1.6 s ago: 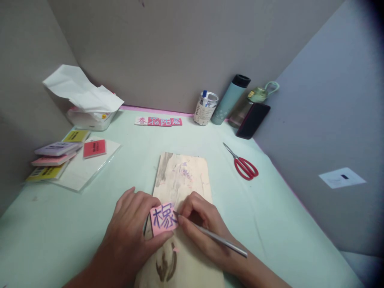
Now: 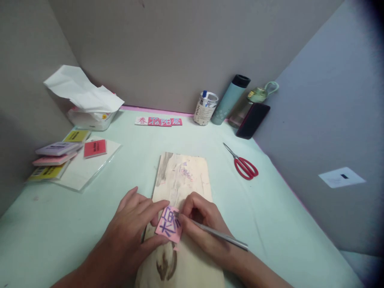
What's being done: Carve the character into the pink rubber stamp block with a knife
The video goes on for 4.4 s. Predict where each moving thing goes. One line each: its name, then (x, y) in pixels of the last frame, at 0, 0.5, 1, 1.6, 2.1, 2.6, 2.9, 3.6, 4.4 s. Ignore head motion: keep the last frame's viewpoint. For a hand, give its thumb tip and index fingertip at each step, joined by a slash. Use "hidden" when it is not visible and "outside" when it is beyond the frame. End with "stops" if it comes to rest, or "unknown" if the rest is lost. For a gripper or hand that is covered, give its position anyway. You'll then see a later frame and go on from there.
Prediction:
pink rubber stamp block with purple character: (170, 223) (172, 223) (171, 221) (171, 222) (178, 224) (178, 220) (178, 222) (172, 240) (170, 250)
silver craft knife: (212, 231) (210, 231) (208, 242) (208, 241) (214, 224) (215, 224) (218, 241) (213, 269) (224, 254)
left hand: (165, 230)/(169, 204) (167, 234)/(166, 217) (170, 231)/(164, 219) (170, 230)/(164, 220) (169, 233)/(167, 220) (169, 228)/(170, 208) (167, 229)/(162, 226) (167, 234)/(161, 233) (159, 236)/(156, 236)
right hand: (181, 217)/(190, 223) (179, 218)/(188, 223) (177, 221)/(184, 229) (176, 221)/(184, 229) (182, 207)/(190, 213) (184, 212)/(189, 205) (184, 218)/(189, 213) (176, 242)/(182, 238) (179, 243)/(191, 227)

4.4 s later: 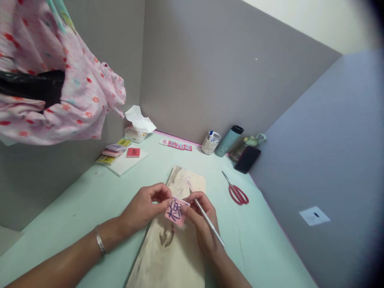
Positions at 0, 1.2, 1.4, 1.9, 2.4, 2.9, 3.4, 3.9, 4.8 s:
pink rubber stamp block with purple character: (176, 210) (191, 198) (197, 194) (207, 196) (208, 194) (201, 193) (194, 197) (179, 202) (173, 217)
silver craft knife: (206, 218) (219, 210) (224, 208) (235, 210) (234, 206) (227, 207) (224, 208) (189, 208) (211, 202)
wooden board: (176, 232) (176, 230) (175, 228) (172, 223) (174, 222) (178, 220) stops
left hand: (172, 200)/(169, 203) (174, 225)/(179, 196) (176, 226)/(185, 191) (160, 209)/(160, 204) (184, 193)/(185, 180) (191, 189)/(190, 179) (189, 195)/(185, 184) (181, 193)/(175, 183) (176, 209)/(173, 200)
right hand: (183, 204)/(190, 204) (199, 194)/(203, 193) (205, 192)/(208, 191) (217, 192)/(219, 191) (218, 189)/(218, 188) (213, 191)/(214, 190) (210, 189)/(207, 191) (177, 209)/(181, 191) (203, 191)/(196, 193)

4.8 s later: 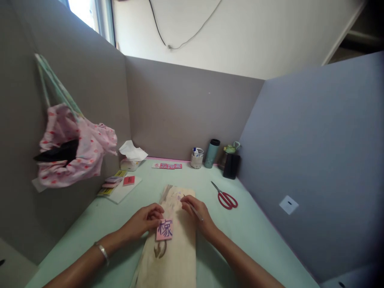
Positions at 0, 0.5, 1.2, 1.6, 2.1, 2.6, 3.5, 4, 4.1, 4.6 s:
pink rubber stamp block with purple character: (164, 230) (163, 222) (165, 218) stops
silver craft knife: (194, 210) (179, 200) (197, 207) (191, 216) (191, 218) (191, 208) (191, 213) stops
left hand: (166, 221)/(164, 215) (163, 213)/(162, 211) (161, 226)/(167, 209) (161, 224)/(167, 211) (162, 222)/(168, 210) (165, 228)/(169, 208) (167, 224)/(170, 210) stops
right hand: (186, 201)/(182, 205) (172, 200)/(170, 192) (185, 201)/(180, 210) (177, 214)/(180, 217) (176, 214)/(180, 217) (178, 207)/(179, 214) (178, 213)/(179, 218) stops

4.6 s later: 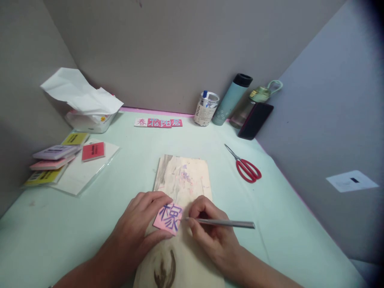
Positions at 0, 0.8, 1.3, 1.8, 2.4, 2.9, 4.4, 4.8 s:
silver craft knife: (218, 222) (221, 228) (220, 228) (220, 229) (220, 231) (220, 257) (210, 261) (207, 262)
right hand: (191, 218)/(196, 227) (194, 220)/(199, 227) (193, 220)/(198, 229) (193, 219)/(198, 228) (193, 222)/(198, 231) (193, 229)/(194, 242) (192, 227)/(188, 245) (190, 229)/(188, 247)

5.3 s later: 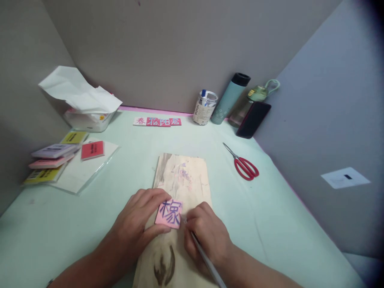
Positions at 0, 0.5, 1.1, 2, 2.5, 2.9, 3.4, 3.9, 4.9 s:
silver craft knife: (203, 255) (220, 217) (216, 215) (218, 213) (218, 220) (218, 221) (219, 227) (219, 228) (219, 230)
right hand: (190, 226)/(187, 243) (194, 212)/(199, 220) (191, 212)/(197, 221) (193, 207)/(198, 215) (191, 210)/(200, 218) (191, 210)/(199, 219) (191, 213)/(199, 222) stops

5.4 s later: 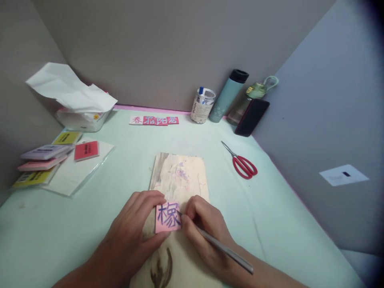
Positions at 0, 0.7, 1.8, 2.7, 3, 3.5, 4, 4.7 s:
silver craft knife: (216, 242) (219, 237) (219, 241) (218, 227) (221, 226) (218, 229) (217, 229) (220, 225)
right hand: (186, 216)/(194, 228) (188, 215)/(197, 226) (187, 218)/(194, 229) (188, 213)/(197, 221) (191, 213)/(200, 221) (189, 213)/(198, 223) (189, 214)/(199, 224) (191, 214)/(200, 220)

